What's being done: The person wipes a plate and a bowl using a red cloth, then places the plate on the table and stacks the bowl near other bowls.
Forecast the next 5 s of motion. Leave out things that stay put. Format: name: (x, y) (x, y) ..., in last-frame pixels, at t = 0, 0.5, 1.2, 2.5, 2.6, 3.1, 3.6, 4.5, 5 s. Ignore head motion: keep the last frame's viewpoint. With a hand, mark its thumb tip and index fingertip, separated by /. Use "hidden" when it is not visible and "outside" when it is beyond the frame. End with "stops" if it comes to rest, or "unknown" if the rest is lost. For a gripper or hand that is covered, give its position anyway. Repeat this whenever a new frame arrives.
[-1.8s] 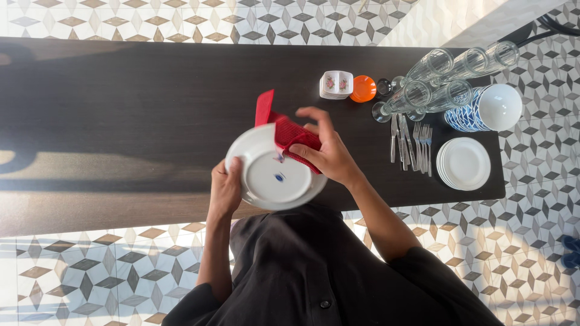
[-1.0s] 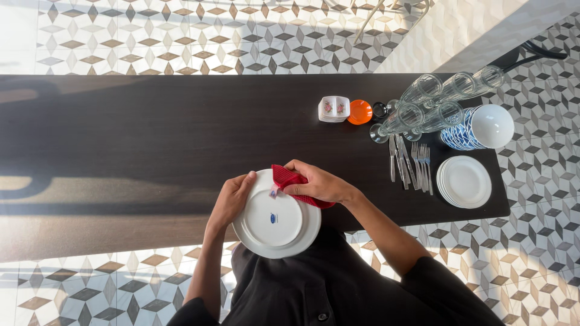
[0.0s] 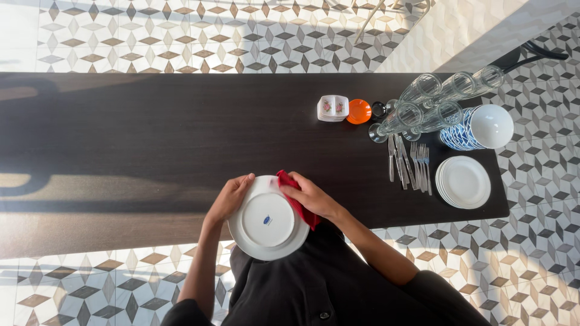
white plate with blue logo: (268, 218) (268, 220) (266, 208) (280, 215) (281, 216) (291, 215) (313, 209) (308, 220) (317, 216)
red cloth: (300, 200) (291, 196) (297, 193) (287, 172) (284, 168) (305, 176) (330, 180) (338, 194) (331, 183)
left hand: (251, 173)/(257, 193) (253, 176)/(258, 193) (251, 168)/(258, 181) (277, 170)/(281, 182) (277, 174)/(279, 184) (292, 173)/(295, 182) (293, 176)/(297, 186) (295, 189)/(301, 188) (304, 185)/(309, 185)
right hand: (282, 182)/(279, 185) (273, 180)/(271, 183) (280, 171)/(280, 184) (283, 169)/(295, 168) (284, 170)/(297, 170) (296, 175)/(299, 170) (318, 179)/(319, 170) (303, 173)/(305, 155) (320, 191)/(312, 167)

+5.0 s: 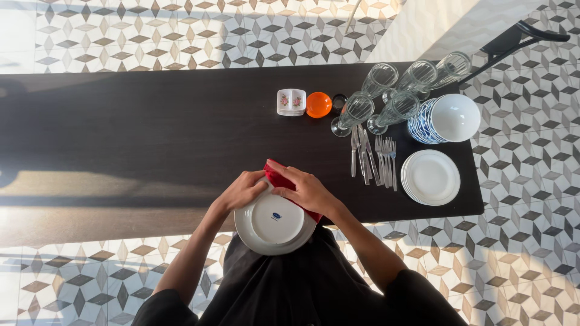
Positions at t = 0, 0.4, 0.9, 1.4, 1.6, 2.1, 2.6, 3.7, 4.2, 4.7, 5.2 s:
white plate with blue logo: (275, 217) (283, 215) (284, 225) (281, 222) (289, 217) (289, 215) (293, 214) (260, 223) (251, 221) (254, 216) (248, 212)
red cloth: (286, 184) (298, 182) (296, 185) (295, 183) (303, 187) (305, 184) (315, 183) (296, 207) (281, 198) (275, 191) (260, 181)
left hand: (262, 186)/(271, 185) (265, 181)/(266, 184) (267, 187)/(269, 198) (270, 186)/(273, 192) (284, 181)/(286, 189) (288, 181)/(287, 186) (276, 189)/(281, 197) (237, 189)/(247, 198) (231, 188)/(242, 198) (226, 177)/(245, 194) (220, 172)/(244, 187)
right hand: (273, 193)/(267, 168) (293, 186)/(290, 183) (286, 197)/(285, 187) (287, 195)/(287, 182) (291, 199)/(298, 188) (293, 197)/(299, 169) (304, 173)/(305, 181) (256, 187)/(264, 193) (262, 191)/(273, 172) (242, 185)/(237, 165) (231, 204)/(228, 175)

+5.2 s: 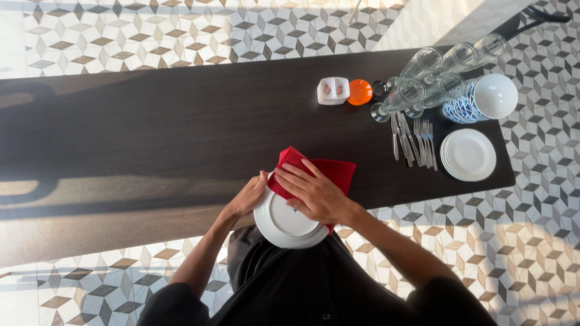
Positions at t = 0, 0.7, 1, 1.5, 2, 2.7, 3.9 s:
white plate with blue logo: (291, 209) (300, 190) (297, 198) (294, 193) (297, 195) (318, 183) (302, 188)
red cloth: (313, 177) (325, 185) (317, 185) (298, 165) (306, 174) (345, 189) (323, 167)
left hand: (262, 172)/(282, 185) (273, 189)/(287, 187) (269, 183)/(285, 189) (266, 180)/(282, 183) (270, 179)/(284, 183) (305, 191)/(309, 181) (288, 180)/(296, 180)
right hand: (286, 202)/(279, 174) (308, 173)/(308, 147) (283, 165)/(277, 141) (299, 188)/(293, 161) (295, 169)/(293, 139) (325, 136)/(326, 148) (298, 162)/(295, 147)

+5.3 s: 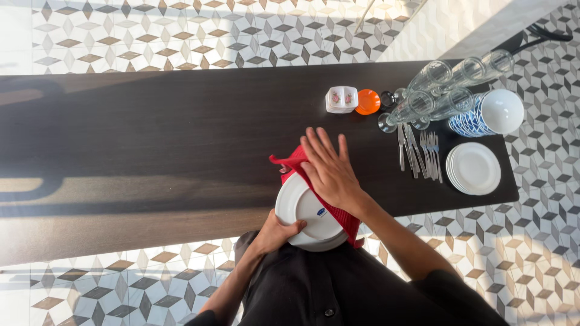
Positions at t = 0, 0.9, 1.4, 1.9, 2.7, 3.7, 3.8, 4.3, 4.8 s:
white plate with blue logo: (313, 210) (306, 180) (305, 206) (298, 202) (288, 203) (300, 196) (298, 204) (291, 200) (285, 207)
red cloth: (324, 192) (331, 177) (326, 201) (328, 202) (316, 208) (321, 209) (321, 211) (313, 210) (310, 203)
left hand: (305, 223)/(304, 201) (285, 186)/(294, 197) (304, 199)/(307, 195) (289, 205)/(294, 194) (278, 203)/(282, 193) (290, 195)/(286, 204) (290, 201)/(288, 210) (288, 212)/(296, 208) (289, 216)/(293, 209)
right hand: (302, 167)/(301, 139) (336, 153)/(339, 143) (294, 173)/(290, 146) (305, 167)/(295, 145) (291, 178)/(281, 156) (318, 151)/(314, 148) (307, 153)/(306, 158) (297, 151)/(299, 164) (282, 185)/(277, 170)

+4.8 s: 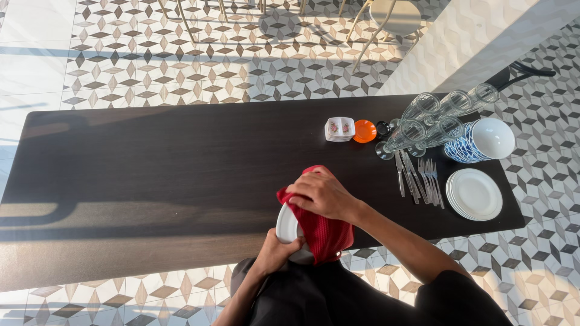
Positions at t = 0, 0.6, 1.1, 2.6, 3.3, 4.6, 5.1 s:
white plate with blue logo: (297, 230) (298, 248) (295, 241) (290, 226) (299, 224) (342, 215) (339, 221)
red cloth: (321, 224) (321, 242) (325, 248) (313, 224) (326, 207) (363, 228) (380, 214)
left hand: (301, 240)/(305, 233) (300, 257)/(302, 253) (286, 249)/(289, 243) (291, 230)/(291, 230) (304, 209)/(298, 211) (336, 204)/(340, 210) (341, 215)/(332, 222)
right hand: (294, 207)/(288, 194) (295, 209)/(308, 218) (326, 209)/(324, 229) (300, 180)/(305, 196) (293, 170)/(302, 182) (376, 181)/(370, 194) (355, 179)/(362, 195)

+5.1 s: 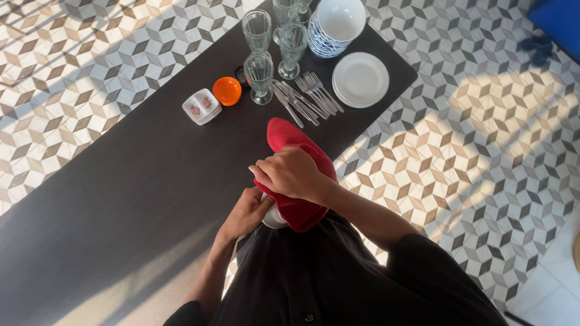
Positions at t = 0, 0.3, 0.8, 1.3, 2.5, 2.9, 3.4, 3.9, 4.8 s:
white plate with blue logo: (275, 208) (253, 207) (242, 254) (218, 209) (246, 219) (204, 208) (252, 221) (251, 218) (245, 222)
red cloth: (301, 181) (290, 188) (244, 203) (247, 190) (267, 190) (243, 193) (264, 191) (274, 192) (268, 192)
left hand: (275, 196)/(274, 204) (223, 216)/(240, 207) (237, 233)/(241, 223) (199, 232)/(211, 213) (197, 227)/(223, 216) (165, 235)/(189, 217) (222, 216)/(244, 217) (226, 239)/(243, 223) (224, 244)/(242, 227)
right hand: (256, 169)/(274, 176) (271, 151)/(280, 166) (203, 235)/(215, 229) (217, 153)/(221, 164) (216, 169)/(237, 178) (205, 157)/(213, 170) (207, 185)/(231, 187) (243, 167)/(252, 184) (234, 176)/(243, 185)

